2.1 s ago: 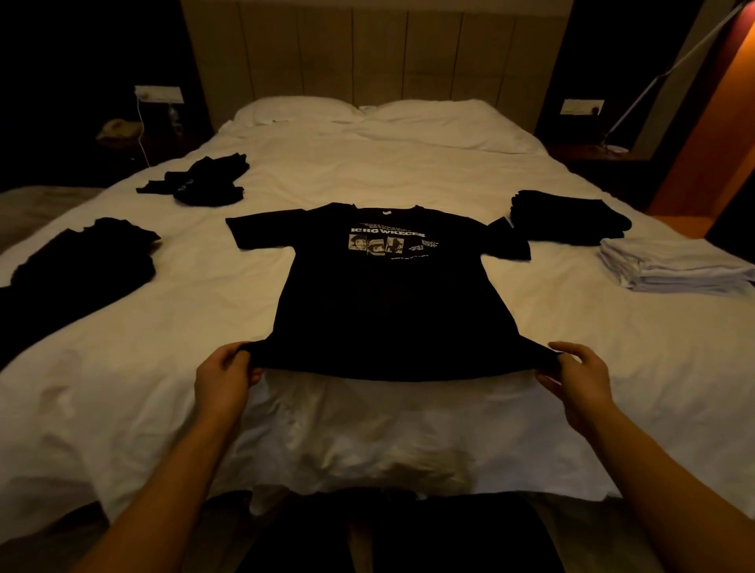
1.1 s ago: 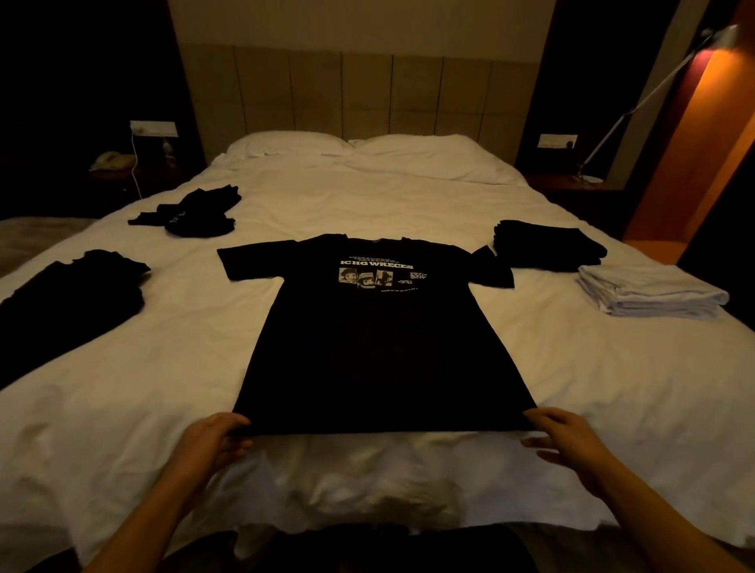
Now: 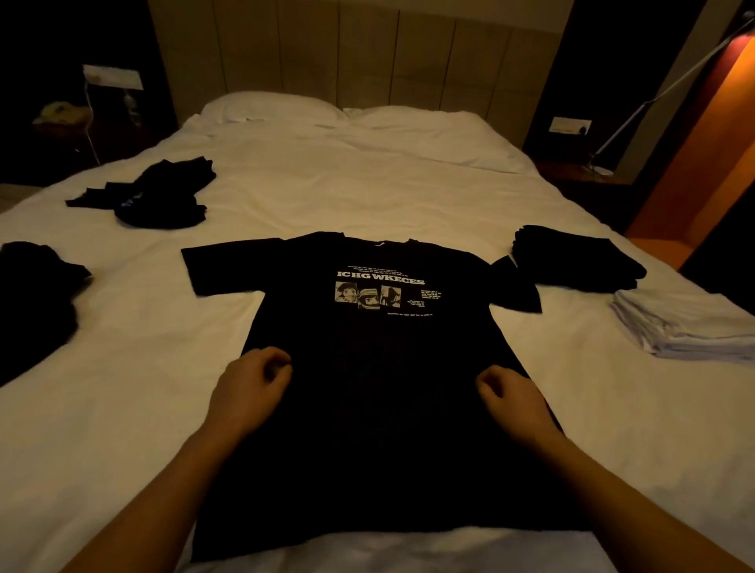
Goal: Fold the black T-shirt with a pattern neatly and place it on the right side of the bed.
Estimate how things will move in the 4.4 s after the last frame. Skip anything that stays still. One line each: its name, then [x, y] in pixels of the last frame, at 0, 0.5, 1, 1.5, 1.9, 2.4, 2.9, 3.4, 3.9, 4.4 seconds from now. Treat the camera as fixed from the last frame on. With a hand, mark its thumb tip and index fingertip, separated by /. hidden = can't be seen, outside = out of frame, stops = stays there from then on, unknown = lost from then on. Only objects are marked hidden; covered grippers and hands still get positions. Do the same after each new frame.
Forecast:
black T-shirt with white text and photo print: [383, 378] [383, 378] [397, 356] [401, 348] [383, 330] [399, 350] [407, 393] [392, 384] [410, 381] [407, 369]
left hand: [289, 366]/[296, 359] [320, 310]/[317, 308] [218, 267]/[184, 266] [197, 259]/[195, 264] [214, 202]/[199, 209] [325, 189]/[306, 197] [390, 250]/[380, 260] [390, 264]/[390, 268] [498, 254]/[491, 253] [514, 261]/[516, 265]
right hand: [480, 384]/[474, 386] [361, 314]/[362, 304] [259, 280]/[261, 292] [204, 287]/[201, 290] [238, 253]/[245, 247] [294, 259]/[301, 257] [364, 300]/[360, 297] [396, 296]/[389, 304] [537, 290]/[531, 308] [530, 286]/[530, 286]

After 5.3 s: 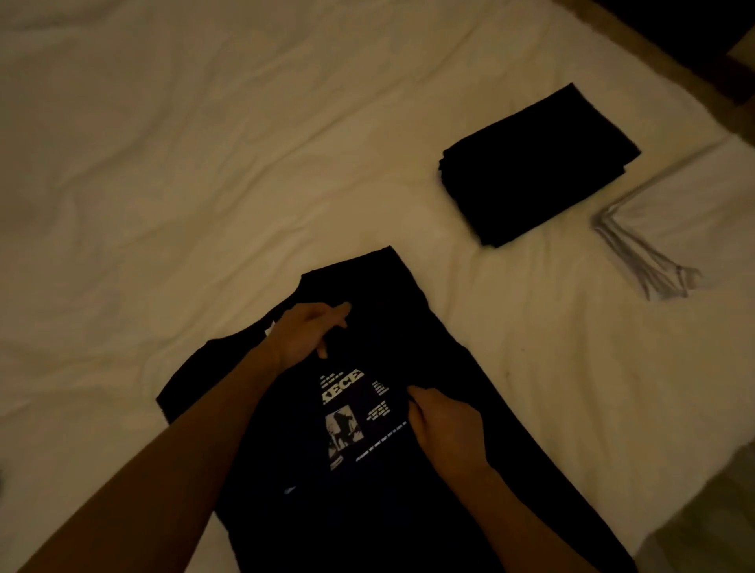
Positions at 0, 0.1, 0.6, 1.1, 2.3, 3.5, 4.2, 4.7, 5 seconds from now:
black T-shirt with white text and photo print: [377, 455] [378, 457] [373, 465] [362, 474] [344, 447] [314, 410] [369, 494] [384, 499] [379, 499]
left hand: [345, 309]/[345, 328] [344, 322]/[337, 323] [321, 329]/[319, 317] [324, 432]/[293, 424] [181, 369]/[161, 398] [151, 311]/[157, 319] [285, 481]/[268, 455] [281, 523]/[281, 505] [235, 503]/[229, 498]
right hand: [403, 410]/[403, 400] [404, 420]/[402, 399] [397, 412]/[396, 389] [365, 377]/[379, 341] [335, 265]/[357, 238] [319, 220]/[331, 218] [411, 365]/[419, 353] [444, 398]/[443, 387] [424, 366]/[432, 363]

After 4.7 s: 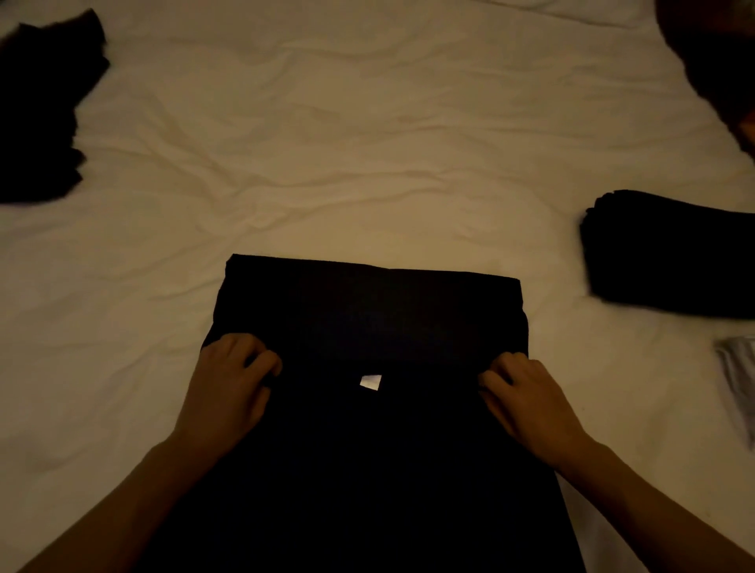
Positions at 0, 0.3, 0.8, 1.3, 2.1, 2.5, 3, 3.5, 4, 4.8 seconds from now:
black T-shirt with white text and photo print: [372, 431] [367, 427] [364, 407] [362, 401] [372, 371] [373, 371] [369, 371] [369, 399] [359, 466] [360, 461]
left hand: [262, 381]/[271, 369] [251, 318]/[243, 317] [240, 239]/[243, 254] [240, 258]/[239, 258] [355, 240]/[345, 215] [305, 243]/[290, 224] [266, 242]/[266, 243] [243, 247]/[240, 239] [201, 372]/[206, 366] [229, 374]/[209, 343]
right hand: [483, 391]/[484, 384] [491, 338]/[496, 346] [500, 274]/[505, 287] [509, 278]/[513, 284] [420, 245]/[437, 223] [448, 257]/[473, 238] [498, 268]/[498, 267] [528, 263]/[534, 255] [541, 397]/[547, 391] [530, 385]/[532, 381]

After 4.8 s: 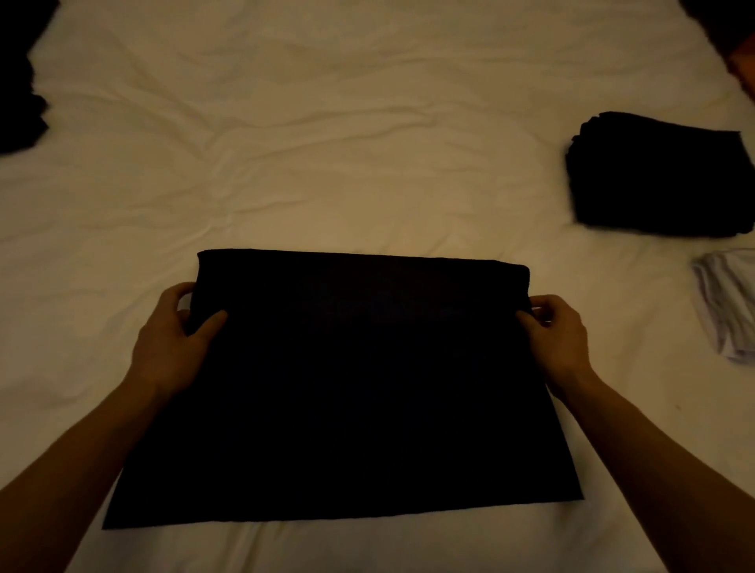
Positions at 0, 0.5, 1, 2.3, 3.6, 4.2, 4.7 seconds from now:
black T-shirt with white text and photo print: [360, 384] [359, 387] [360, 367] [362, 360] [356, 413] [365, 422] [364, 402]
left hand: [227, 310]/[203, 284] [226, 278]/[190, 284] [234, 228]/[228, 235] [237, 258]/[228, 240] [170, 449]/[182, 415] [205, 495]/[189, 459] [357, 389]/[342, 351]
right hand: [517, 307]/[520, 304] [515, 282]/[540, 283] [511, 242]/[519, 253] [496, 278]/[500, 259] [552, 425]/[534, 402] [547, 465]/[534, 430] [386, 386]/[396, 350]

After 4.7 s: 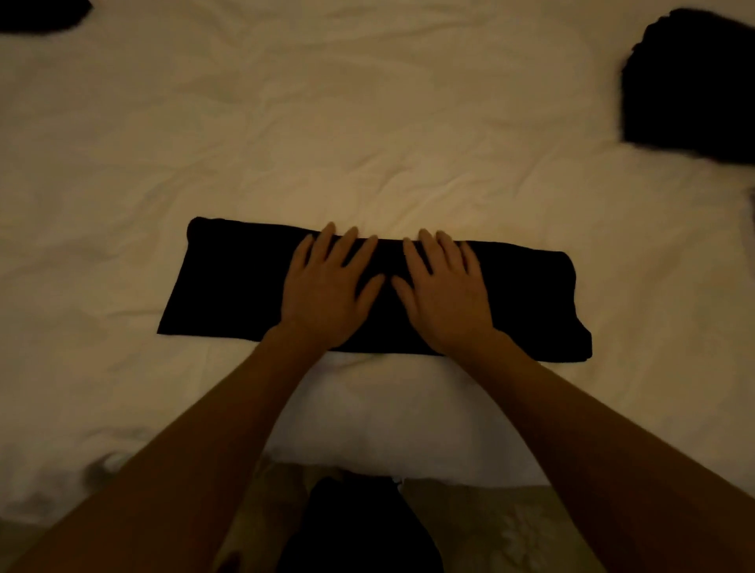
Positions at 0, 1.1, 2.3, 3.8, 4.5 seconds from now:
black T-shirt with white text and photo print: [380, 293] [378, 300] [331, 286] [284, 293] [317, 290]
left hand: [374, 275]/[362, 246] [208, 240]/[217, 252] [323, 258]/[326, 257] [223, 262]/[216, 229] [235, 212]/[238, 237]
right hand: [402, 276]/[415, 250] [554, 263]/[548, 258] [377, 208]/[431, 162] [299, 267]/[319, 239] [395, 264]/[401, 276]

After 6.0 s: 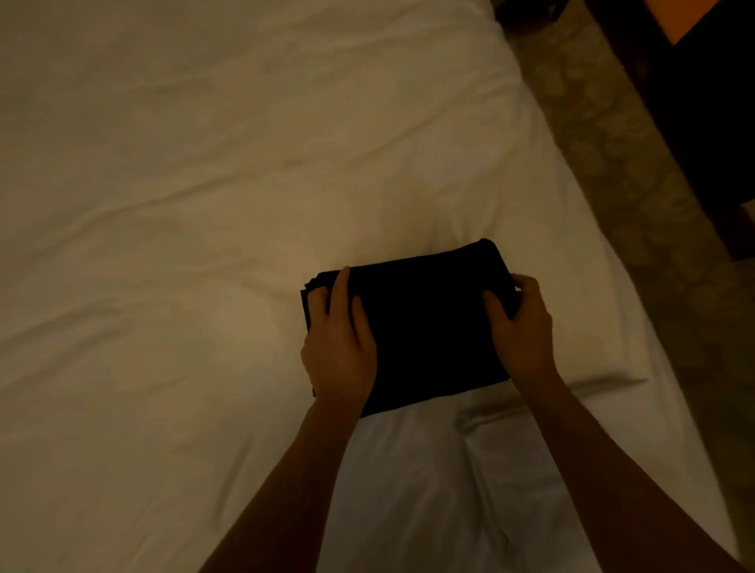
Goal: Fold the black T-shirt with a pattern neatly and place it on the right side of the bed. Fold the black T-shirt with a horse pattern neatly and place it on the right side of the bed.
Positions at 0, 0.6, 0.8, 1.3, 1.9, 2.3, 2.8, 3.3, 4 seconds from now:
black T-shirt with white text and photo print: [413, 327] [409, 340] [407, 337] [416, 294] [416, 294] [416, 294] [416, 294] hidden hidden
left hand: [352, 299]/[341, 269] [352, 316]/[338, 289] [350, 316]/[339, 289] [264, 388]/[260, 347] unknown
right hand: [489, 290]/[500, 281] [475, 312]/[493, 276] [474, 307]/[490, 276] [411, 331]/[425, 306] outside unknown

